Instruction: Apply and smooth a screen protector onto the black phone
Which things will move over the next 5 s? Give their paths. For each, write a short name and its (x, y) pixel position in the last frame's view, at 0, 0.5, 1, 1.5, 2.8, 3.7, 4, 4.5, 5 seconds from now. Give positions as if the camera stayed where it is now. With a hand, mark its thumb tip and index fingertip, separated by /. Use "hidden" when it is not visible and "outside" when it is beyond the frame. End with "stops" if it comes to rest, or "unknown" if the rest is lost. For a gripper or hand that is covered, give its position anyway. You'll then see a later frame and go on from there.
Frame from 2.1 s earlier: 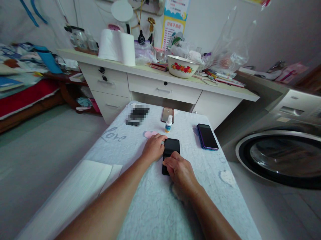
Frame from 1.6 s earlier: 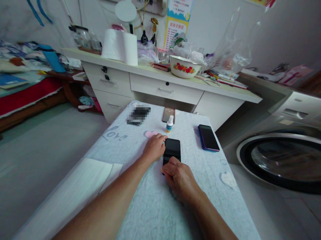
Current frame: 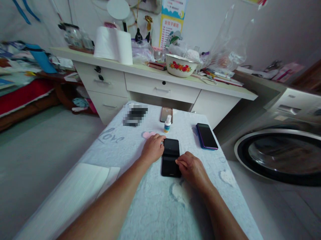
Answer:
small yellowish wiping pad: (177, 161) (176, 168) (173, 166) (179, 165) (178, 156) (167, 164) (161, 168) (168, 159) (163, 161)
right hand: (179, 161)/(178, 164) (179, 168)/(178, 171) (176, 167)/(174, 170) (182, 165)/(181, 167) (180, 156)/(179, 157) (170, 165)/(170, 170) (165, 169)/(165, 175) (170, 160)/(169, 165) (167, 161)/(165, 166)

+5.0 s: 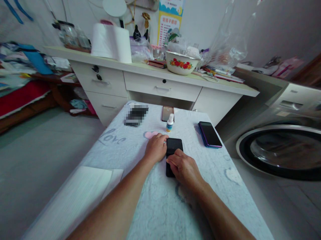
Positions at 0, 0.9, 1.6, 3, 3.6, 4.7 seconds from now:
small yellowish wiping pad: (168, 161) (182, 157) (168, 165) (173, 156) (183, 151) (168, 154)
right hand: (171, 161)/(170, 167) (184, 156)/(183, 159) (171, 166)/(170, 171) (175, 155)/(174, 158) (185, 151)/(184, 153) (170, 154)/(170, 159)

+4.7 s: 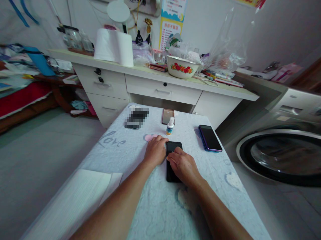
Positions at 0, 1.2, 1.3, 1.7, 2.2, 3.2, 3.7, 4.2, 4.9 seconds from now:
small yellowish wiping pad: (168, 158) (175, 157) (173, 159) (179, 153) (179, 151) (170, 152) (182, 151) (178, 153) (181, 149)
right hand: (170, 158)/(170, 163) (177, 157)/(177, 160) (175, 158)/(175, 162) (181, 153)/(180, 156) (181, 151)/(180, 154) (172, 152)/(171, 154) (184, 150)/(183, 153) (180, 153)/(180, 156) (182, 149)/(182, 151)

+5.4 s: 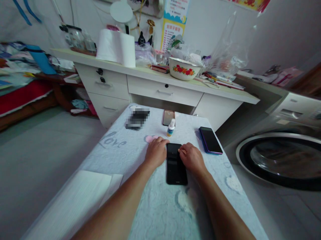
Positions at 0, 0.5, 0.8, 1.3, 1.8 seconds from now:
small yellowish wiping pad: (179, 150) (169, 157) (171, 152) (181, 150) (178, 149)
right hand: (181, 150)/(180, 152) (171, 156)/(171, 161) (173, 152)/(173, 155) (183, 149)/(183, 152) (179, 149)/(179, 152)

